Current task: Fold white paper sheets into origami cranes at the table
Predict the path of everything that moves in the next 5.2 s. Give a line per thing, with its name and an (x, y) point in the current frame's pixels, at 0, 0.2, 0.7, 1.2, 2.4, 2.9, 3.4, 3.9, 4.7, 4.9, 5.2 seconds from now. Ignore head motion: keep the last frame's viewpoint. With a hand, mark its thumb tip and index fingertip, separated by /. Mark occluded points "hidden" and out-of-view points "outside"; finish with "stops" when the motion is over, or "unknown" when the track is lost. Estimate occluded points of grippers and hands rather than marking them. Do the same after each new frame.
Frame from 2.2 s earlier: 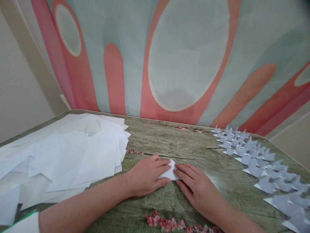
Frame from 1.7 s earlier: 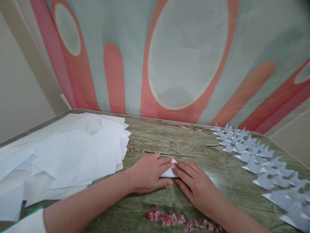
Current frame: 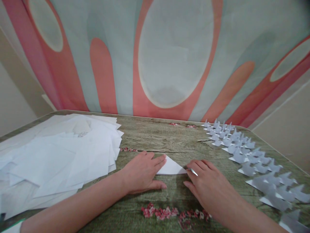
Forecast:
small white origami paper: (169, 166) (166, 166) (167, 164) (166, 164) (166, 166) (166, 166) (168, 163) (166, 160) (164, 153) stops
left hand: (168, 189)/(168, 161) (167, 190)/(167, 162) (168, 192)/(168, 171) (171, 200)/(167, 178) (156, 198)/(149, 194) (160, 189)/(156, 182) (156, 171)/(157, 164) (156, 170)/(161, 164) (159, 172)/(161, 147) (158, 171)/(161, 147) (158, 172)/(163, 149)
right hand: (186, 179)/(185, 175) (179, 177)/(170, 171) (177, 179)/(169, 170) (176, 180)/(169, 171) (193, 182)/(189, 183) (173, 172)/(170, 157) (173, 168)/(171, 168) (175, 168)/(169, 168) (174, 166)/(168, 163) stops

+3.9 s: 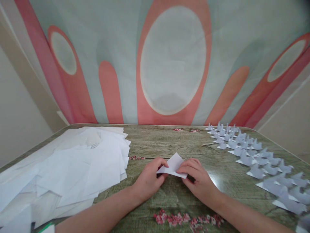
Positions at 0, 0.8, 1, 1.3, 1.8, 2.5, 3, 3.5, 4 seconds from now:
small white origami paper: (174, 166) (172, 159) (172, 159) (174, 160) (173, 163) (173, 164) (174, 169) stops
left hand: (165, 176)/(169, 170) (168, 178)/(168, 153) (167, 177)/(168, 153) (168, 178)/(170, 155) (162, 173)/(170, 161) (166, 170)/(168, 169) (167, 168)/(167, 171) (167, 169)/(170, 161) (170, 179)/(176, 169)
right hand: (183, 173)/(177, 174) (182, 172)/(176, 169) (182, 171)/(176, 168) (182, 173)/(175, 168) (181, 173)/(174, 171) (183, 174)/(179, 175) (182, 171)/(183, 178) (181, 168)/(183, 174) (180, 168)/(181, 172)

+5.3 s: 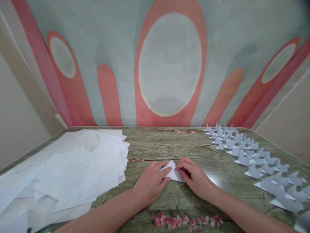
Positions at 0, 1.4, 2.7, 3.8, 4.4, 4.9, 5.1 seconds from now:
small white origami paper: (172, 172) (173, 172) (173, 173) (172, 172) (172, 166) (172, 169) (170, 166)
left hand: (169, 180)/(174, 170) (172, 184)/(175, 177) (172, 195)/(168, 186) (163, 189)/(160, 181) (162, 179)/(162, 167) (168, 185)/(171, 161) (168, 184)/(168, 158)
right hand: (181, 170)/(177, 172) (181, 172)/(171, 169) (190, 192)/(187, 193) (180, 177)/(177, 162) (182, 173)/(179, 173) (186, 173)/(180, 175) (184, 173)/(177, 172)

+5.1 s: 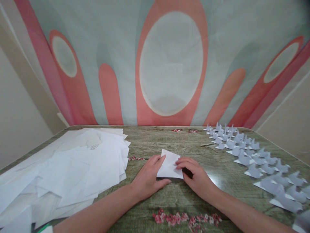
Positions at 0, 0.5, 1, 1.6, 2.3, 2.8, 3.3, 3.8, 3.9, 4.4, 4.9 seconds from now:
left hand: (168, 182)/(168, 157) (169, 179)/(166, 158) (166, 171)/(167, 169) (168, 176)/(171, 176) (163, 166)/(165, 163) (183, 206)/(181, 177) (183, 208)/(178, 174) (179, 202)/(179, 174) (179, 201)/(179, 175) (165, 177)/(172, 170) (166, 176)/(172, 169)
right hand: (184, 172)/(177, 171) (180, 170)/(176, 170) (181, 168)/(177, 169) (179, 174)/(176, 174) (182, 166)/(182, 170) (180, 165)/(180, 169) (181, 165)/(181, 168) (180, 168)/(178, 166) (180, 170)/(178, 166) (181, 176)/(177, 169) (181, 176)/(176, 170)

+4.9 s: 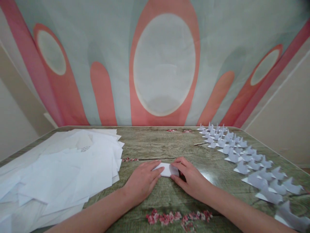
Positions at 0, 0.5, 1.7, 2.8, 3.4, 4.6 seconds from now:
left hand: (160, 176)/(166, 169) (160, 176)/(166, 169) (160, 176)/(164, 168) (160, 175)/(163, 166) (161, 177)/(164, 167) (163, 183)/(164, 169)
right hand: (175, 176)/(170, 170) (173, 177)/(170, 169) (172, 175)/(174, 166) (172, 174)/(165, 170) (171, 178)/(163, 174) (183, 176)/(178, 174)

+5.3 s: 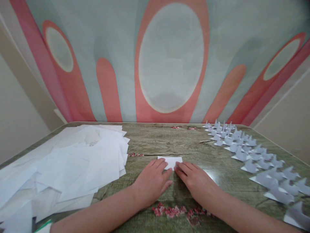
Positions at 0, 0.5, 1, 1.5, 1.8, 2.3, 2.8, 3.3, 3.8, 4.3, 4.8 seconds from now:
left hand: (171, 182)/(173, 171) (165, 178)/(161, 174) (165, 180)/(162, 176) (163, 173)/(166, 164) (165, 178)/(168, 172) (160, 173)/(167, 166) (165, 177)/(168, 163) (163, 172)/(165, 166) (168, 173)/(166, 171) (162, 159)/(159, 167) (179, 194)/(178, 167)
right hand: (183, 176)/(175, 170) (189, 174)/(181, 170) (188, 163)/(182, 163) (180, 168)/(176, 162) (178, 182)/(175, 178) (184, 170)/(172, 169) (184, 173)/(172, 168) (184, 171)/(173, 169) (180, 168)/(176, 170) (181, 160)/(183, 166) (180, 158)/(183, 165)

